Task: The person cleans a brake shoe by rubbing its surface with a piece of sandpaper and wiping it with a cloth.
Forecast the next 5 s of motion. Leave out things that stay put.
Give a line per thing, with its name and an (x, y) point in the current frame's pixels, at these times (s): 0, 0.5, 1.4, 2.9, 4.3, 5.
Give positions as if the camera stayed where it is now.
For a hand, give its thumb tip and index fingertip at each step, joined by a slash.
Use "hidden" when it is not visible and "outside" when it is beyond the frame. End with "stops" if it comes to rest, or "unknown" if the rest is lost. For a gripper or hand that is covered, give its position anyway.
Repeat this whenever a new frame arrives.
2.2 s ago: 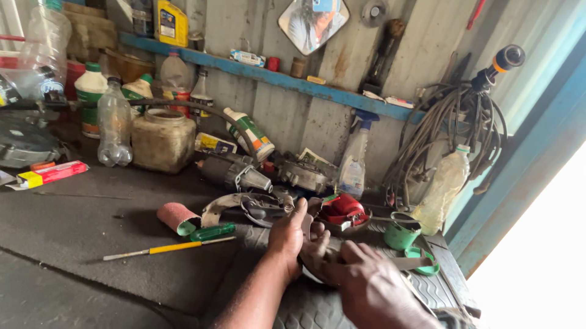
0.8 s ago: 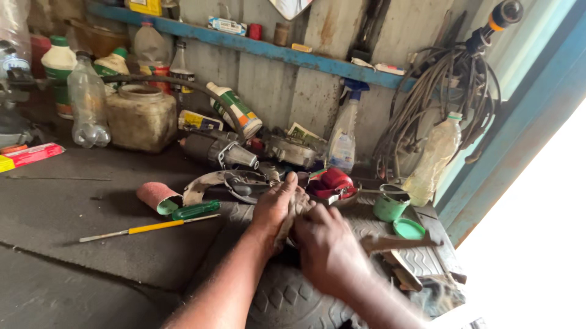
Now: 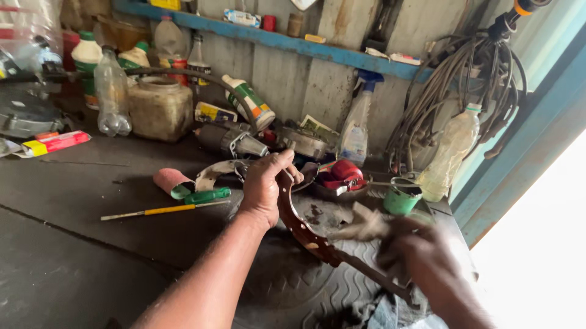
rusty curved brake shoe with lever: (302, 233) (309, 221) (308, 211) (307, 232) (298, 230) (292, 220)
dirty beige cloth: (371, 228) (339, 210) (320, 204) (300, 201) (327, 240) (306, 202)
left hand: (288, 154)/(288, 171) (272, 168)/(290, 179) (275, 175)/(297, 174) (276, 174)/(297, 181) (266, 153)/(284, 165) (288, 155)/(297, 165)
right hand: (391, 240)/(375, 229) (358, 206)/(347, 200) (333, 199)/(327, 192) (315, 240)/(307, 225) (340, 240)/(332, 241) (295, 236)/(302, 227)

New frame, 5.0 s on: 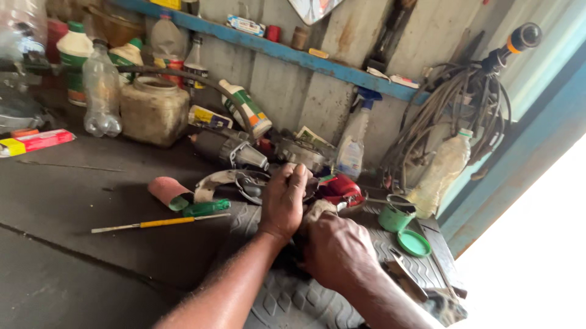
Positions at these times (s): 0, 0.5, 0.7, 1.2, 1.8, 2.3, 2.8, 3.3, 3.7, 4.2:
rusty curved brake shoe with lever: (302, 233) (305, 247) (303, 245) (306, 255) (306, 258) (303, 247) (301, 238) (296, 240) (300, 240) (322, 232)
dirty beige cloth: (317, 216) (333, 236) (326, 250) (398, 273) (376, 298) (299, 229) (400, 250) (359, 246) (432, 234) (457, 227)
left hand: (301, 167)/(308, 177) (318, 171)/(302, 175) (312, 175)/(302, 175) (303, 171)/(291, 175) (307, 173)/(293, 177) (286, 163)/(278, 185) (269, 166)/(270, 176) (278, 164)/(271, 174) (283, 178)/(274, 174) (349, 250)/(347, 226)
right hand: (305, 250)/(312, 241) (330, 251)/(332, 248) (323, 275)/(335, 270) (408, 279)/(413, 285) (380, 322)/(389, 313) (330, 259)/(315, 236) (409, 260)/(407, 247) (370, 261)/(365, 240) (444, 238)/(436, 222) (471, 236)/(459, 222)

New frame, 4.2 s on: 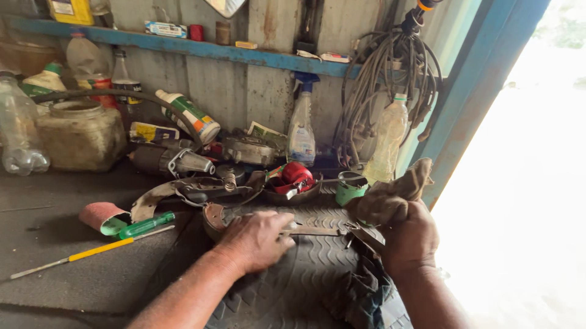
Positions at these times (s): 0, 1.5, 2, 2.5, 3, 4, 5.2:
rusty curved brake shoe with lever: (266, 230) (267, 219) (260, 178) (316, 237) (287, 204) (288, 202) (280, 179)
dirty beige cloth: (389, 199) (363, 195) (312, 223) (296, 237) (280, 252) (281, 236) (297, 221)
left hand: (293, 242)/(291, 219) (261, 228)/(267, 212) (263, 181)/(266, 175) (317, 250)/(321, 228) (302, 217)/(286, 197) (262, 187)/(272, 206) (279, 174)/(265, 192)
right hand: (403, 205)/(390, 194) (368, 199)/(360, 197) (317, 209)/(309, 198) (283, 237)/(279, 225) (293, 232)/(288, 223) (301, 211)/(290, 203) (305, 221)/(302, 203)

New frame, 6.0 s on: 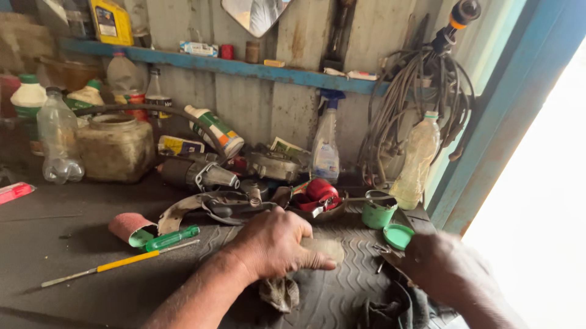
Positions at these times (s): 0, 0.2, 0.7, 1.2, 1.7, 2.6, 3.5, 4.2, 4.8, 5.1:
rusty curved brake shoe with lever: (319, 250) (315, 252) (304, 221) (310, 232) (312, 232) (309, 226) (311, 226) (314, 236) (312, 230) (312, 230)
folded brown sandpaper: (399, 265) (394, 254) (364, 228) (357, 235) (350, 233) (343, 234) (344, 242) (346, 247) stops
left hand: (332, 269)/(290, 255) (332, 267)/(307, 250) (312, 239)/(300, 219) (316, 249)/(306, 229) (318, 251)/(307, 230) (322, 246)/(310, 225) (321, 248)/(308, 226) (324, 257)/(313, 234) (324, 252)/(311, 233) (324, 253)/(311, 230)
right hand: (393, 257)/(408, 255) (390, 267)/(398, 261) (371, 225)/(363, 216) (360, 225)/(352, 223) (344, 226)/(342, 223) (340, 228)/(339, 231) (344, 229)/(348, 230) (344, 237)/(345, 240) stops

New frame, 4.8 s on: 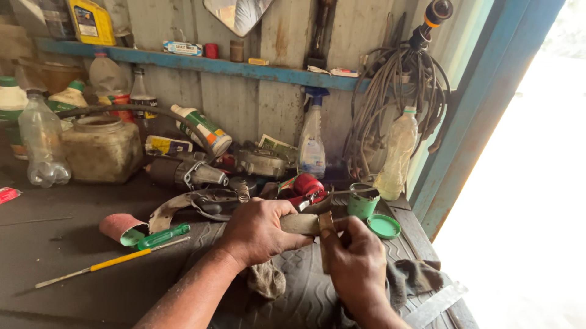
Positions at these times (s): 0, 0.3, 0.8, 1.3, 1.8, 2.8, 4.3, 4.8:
rusty curved brake shoe with lever: (299, 224) (298, 224) (299, 223) (303, 232) (315, 224) (308, 226) stops
folded brown sandpaper: (326, 238) (328, 239) (346, 232) (339, 235) (340, 232) (328, 233) (329, 231) (326, 227)
left hand: (310, 243)/(298, 227) (310, 244)/(298, 224) (307, 242)/(295, 224) (311, 250)/(299, 228) (311, 234)/(322, 201) (318, 231)/(302, 218) (315, 232)/(306, 219) (310, 222)/(305, 221)
right hand: (326, 231)/(330, 233) (325, 230)/(329, 236) (345, 221)/(346, 222) (340, 224)/(335, 227) (342, 222)/(338, 225) (326, 230)/(325, 236) (327, 227)/(326, 235) (324, 224)/(326, 233)

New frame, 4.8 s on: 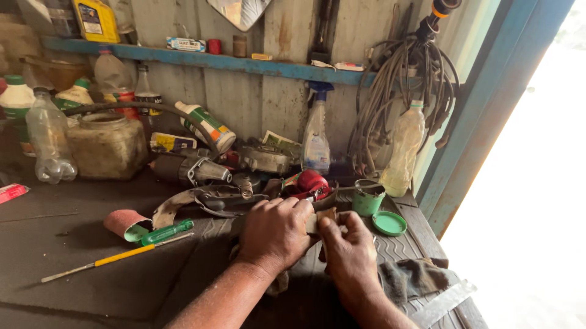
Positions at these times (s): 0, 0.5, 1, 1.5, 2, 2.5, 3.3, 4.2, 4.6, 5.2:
rusty curved brake shoe with lever: (309, 224) (310, 223) (309, 219) (309, 218) (304, 217) (307, 218) (310, 225) (314, 238) (313, 249) (296, 244)
folded brown sandpaper: (326, 222) (327, 221) (327, 223) (344, 224) (348, 217) (347, 223) (332, 224) (336, 226) (345, 244) (321, 254)
left hand: (310, 217)/(304, 216) (309, 211)/(304, 215) (312, 215)/(302, 211) (321, 225)/(298, 209) (317, 226)/(297, 208) (312, 226)/(297, 209) (307, 220)/(303, 215) (307, 226)/(307, 227) (308, 251)/(298, 232) (283, 253)/(285, 234)
right hand: (324, 219)/(326, 228) (324, 220)/(326, 223) (324, 222)/(326, 226) (343, 223)/(347, 219) (355, 234)/(347, 207) (349, 220)/(342, 219) (330, 224)/(324, 225) (335, 231)/(333, 241) (346, 237)/(344, 229) (318, 245)/(317, 235)

